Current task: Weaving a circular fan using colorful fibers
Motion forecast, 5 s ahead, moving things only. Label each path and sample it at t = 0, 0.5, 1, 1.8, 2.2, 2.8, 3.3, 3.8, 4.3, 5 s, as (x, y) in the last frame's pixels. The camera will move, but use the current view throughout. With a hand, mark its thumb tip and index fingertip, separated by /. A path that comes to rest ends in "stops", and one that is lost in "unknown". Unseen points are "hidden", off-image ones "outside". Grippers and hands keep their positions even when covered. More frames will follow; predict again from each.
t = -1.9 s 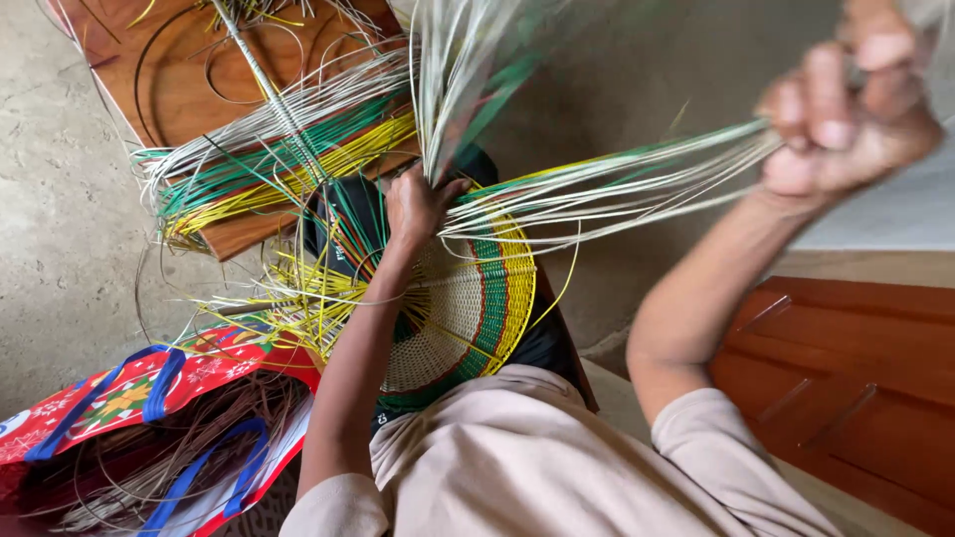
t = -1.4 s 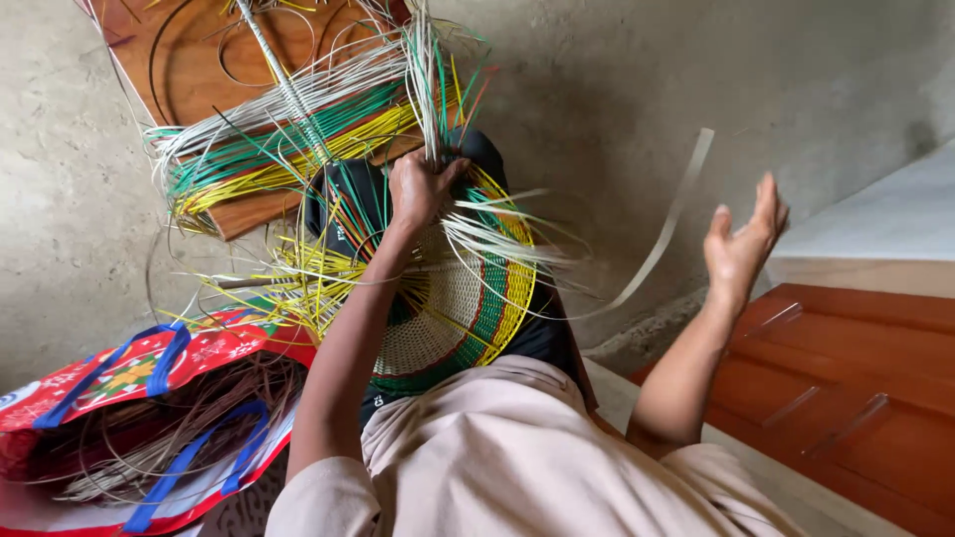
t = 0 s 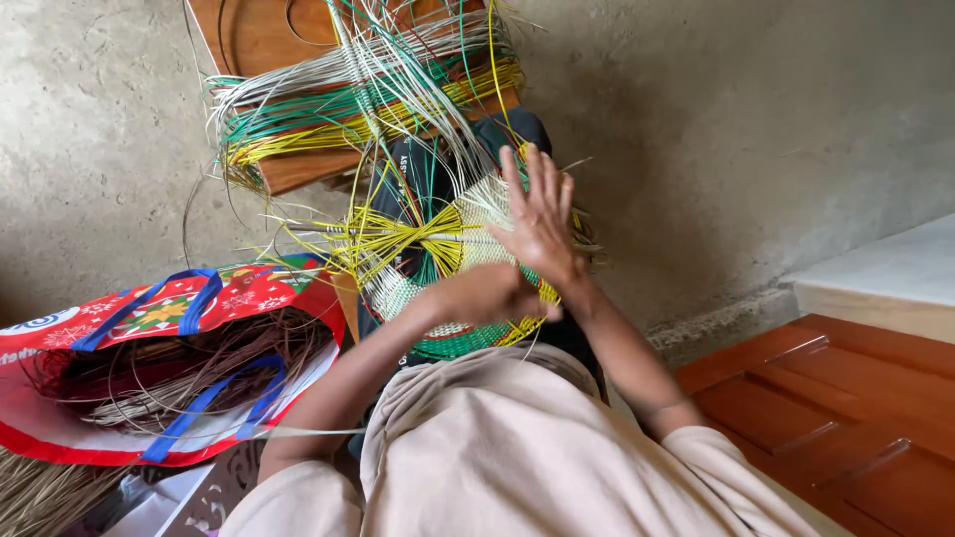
partly woven circular fan: (466, 251) (467, 267) (463, 259) (457, 246) (443, 245) (440, 241) (443, 210) (462, 173) (465, 172) (481, 202)
left hand: (549, 316)/(516, 317) (540, 237)/(526, 164) (577, 345)/(561, 342) (535, 225)/(532, 162) (547, 252)/(548, 187) (365, 236)/(330, 208) (360, 263)/(305, 232) (398, 270)/(324, 237) (399, 266)/(327, 227) (383, 273)/(326, 224)
right hand: (490, 227)/(505, 147) (610, 284)/(608, 252) (457, 238)/(468, 169) (611, 265)/(600, 243) (597, 293)/(617, 233) (516, 163)/(511, 145) (541, 154)/(547, 128) (577, 144)/(583, 106) (568, 142)/(579, 105) (607, 149)/(616, 121)

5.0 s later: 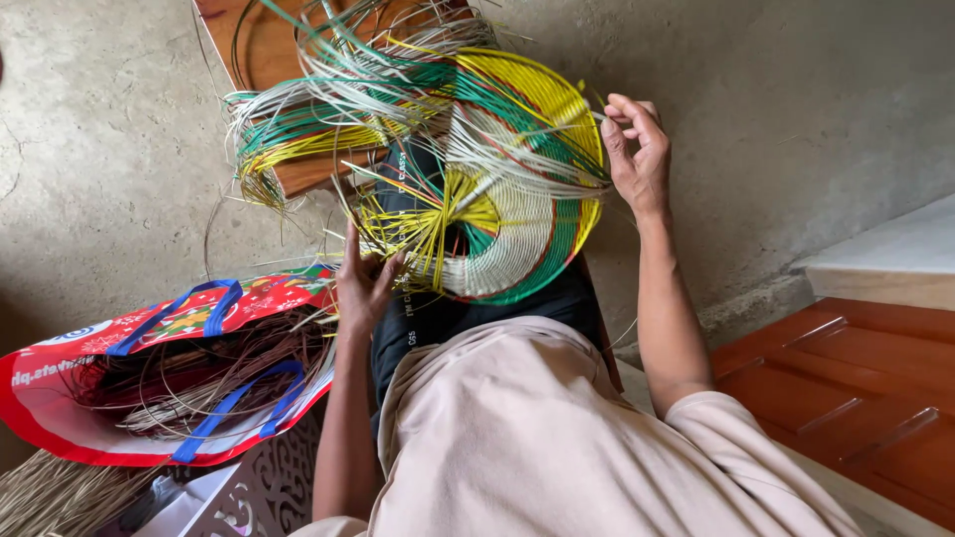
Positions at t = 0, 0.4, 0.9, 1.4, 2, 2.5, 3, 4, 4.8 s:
partly woven circular fan: (489, 185) (479, 228) (480, 235) (491, 233) (488, 221) stops
left hand: (402, 259)/(349, 216) (372, 245)/(337, 193) (386, 212)/(364, 187) (508, 145)/(511, 128) (509, 145)/(512, 117) (511, 138)/(515, 114) (505, 111)/(500, 109) (510, 120)/(510, 116) (517, 99)/(511, 101)
right hand: (603, 125)/(609, 100) (566, 135)/(564, 127) (543, 162)/(539, 161) (533, 154)/(531, 140) outside/(620, 3) (515, 104)/(517, 104) (518, 103)/(519, 101) outside (517, 110)/(514, 111)

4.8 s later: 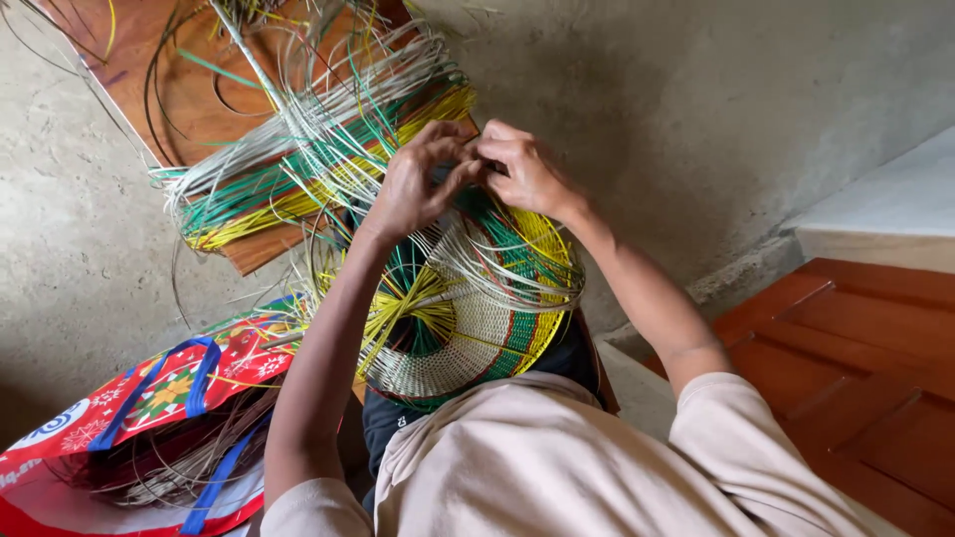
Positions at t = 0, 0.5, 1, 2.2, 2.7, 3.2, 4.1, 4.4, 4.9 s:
partly woven circular fan: (463, 295) (464, 297) (463, 299) (457, 297) (443, 291) (434, 299) (425, 297) (426, 293) (425, 284)
left hand: (475, 169)/(469, 167) (470, 157)/(467, 154) (470, 180)/(461, 178) (483, 215)/(473, 214) (350, 394)/(351, 394) (358, 393)/(360, 396) (359, 383)/(360, 382) (367, 380)/(370, 374) (374, 370)/(375, 364)
right hand: (478, 164)/(475, 165) (502, 175)/(495, 180) (481, 181)/(476, 174) (486, 174)/(464, 163) (489, 173)/(474, 155) (376, 397)/(375, 398) (368, 407)/(381, 407) (369, 399)/(370, 400) (381, 381)/(377, 385)

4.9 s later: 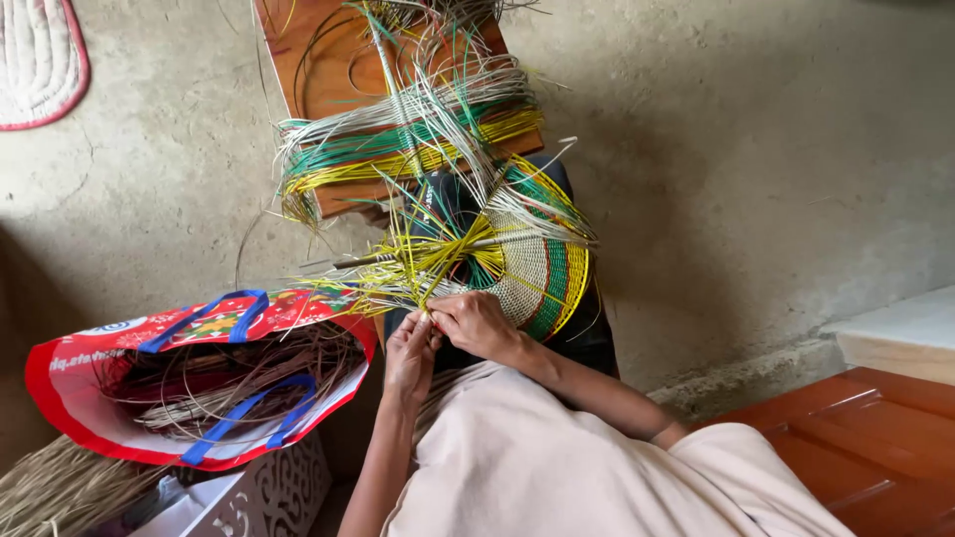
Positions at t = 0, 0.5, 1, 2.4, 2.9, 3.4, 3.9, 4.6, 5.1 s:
partly woven circular fan: (495, 248) (495, 241) (498, 235) (489, 248) (473, 240) (484, 244) (498, 248) stops
left hand: (425, 317)/(427, 313) (424, 310)/(419, 298) (444, 314)/(437, 302) (415, 270)/(416, 267) (402, 267)/(407, 270) (401, 269)/(398, 265) (425, 285)/(424, 286) (425, 293)/(423, 291) (427, 294)/(422, 286)
right hand: (436, 314)/(431, 319) (432, 304)/(434, 307) (433, 294)/(440, 297) (352, 245)/(364, 251) (304, 263)/(317, 271) (383, 270)/(384, 268) (427, 291)/(421, 288) (425, 293)/(423, 292) (426, 286)/(429, 291)

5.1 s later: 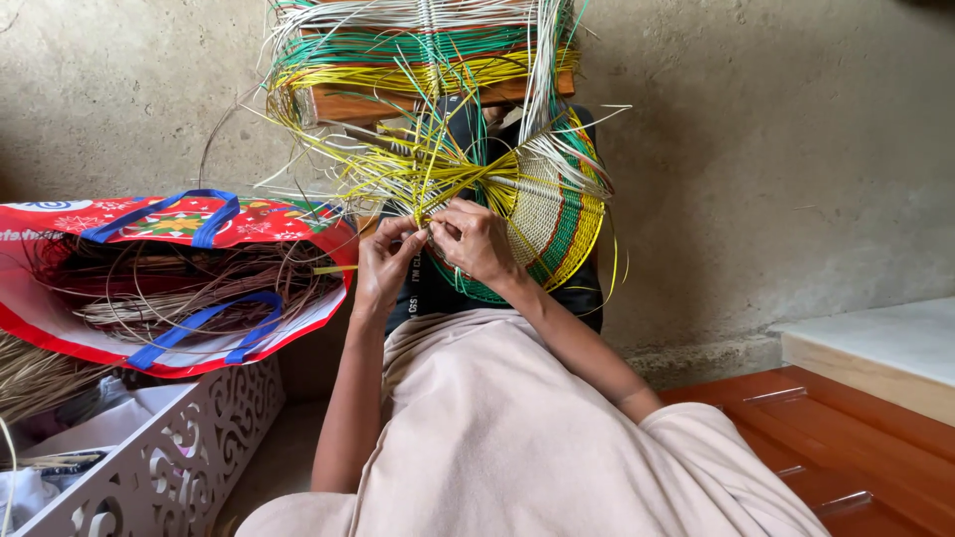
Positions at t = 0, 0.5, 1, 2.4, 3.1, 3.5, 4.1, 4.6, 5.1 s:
left hand: (428, 234)/(423, 225) (428, 231)/(424, 220) (430, 244)/(422, 217) (420, 232)/(420, 237) (443, 232)/(445, 230) (440, 236)/(446, 229) (430, 218)/(436, 216) (425, 225)/(430, 218) (455, 251)/(446, 234)
right hand: (431, 225)/(434, 231) (430, 224)/(432, 229) (421, 245)/(439, 251) (433, 229)/(417, 222) (441, 237)/(440, 236) (432, 244)/(438, 248) (427, 244)/(420, 242) (434, 244)/(440, 242) (439, 239)/(450, 243)

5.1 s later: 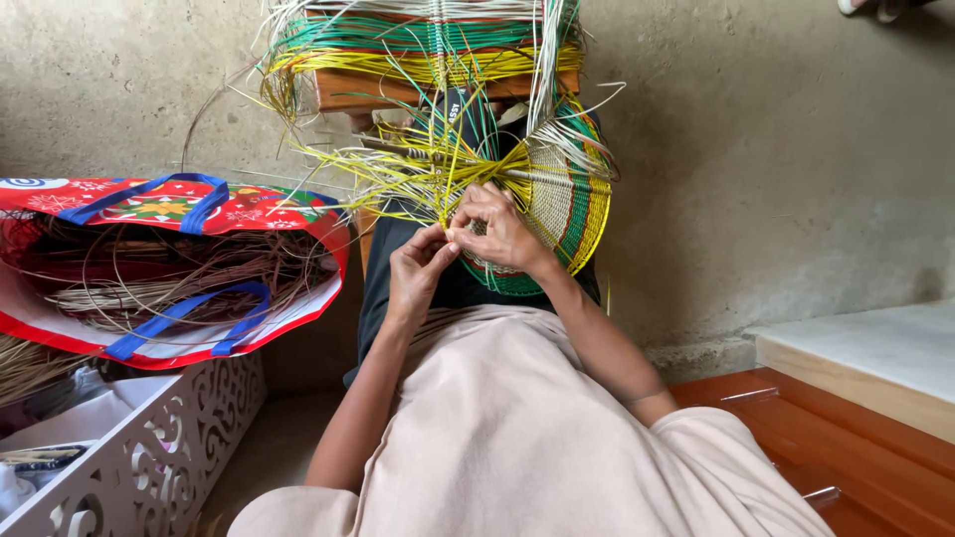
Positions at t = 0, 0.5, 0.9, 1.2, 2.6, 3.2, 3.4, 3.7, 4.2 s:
partly woven circular fan: (522, 188) (526, 189) (524, 187) (531, 180) (527, 184) (526, 181) (525, 182) (532, 181) (548, 186)
right hand: (447, 234)/(458, 239) (506, 220)/(499, 236) (501, 217)/(489, 204) (481, 222)/(475, 221) (472, 246)/(477, 253) (472, 243)/(473, 248) (478, 236)/(477, 243) (466, 231)/(454, 220) (391, 223)/(381, 224)

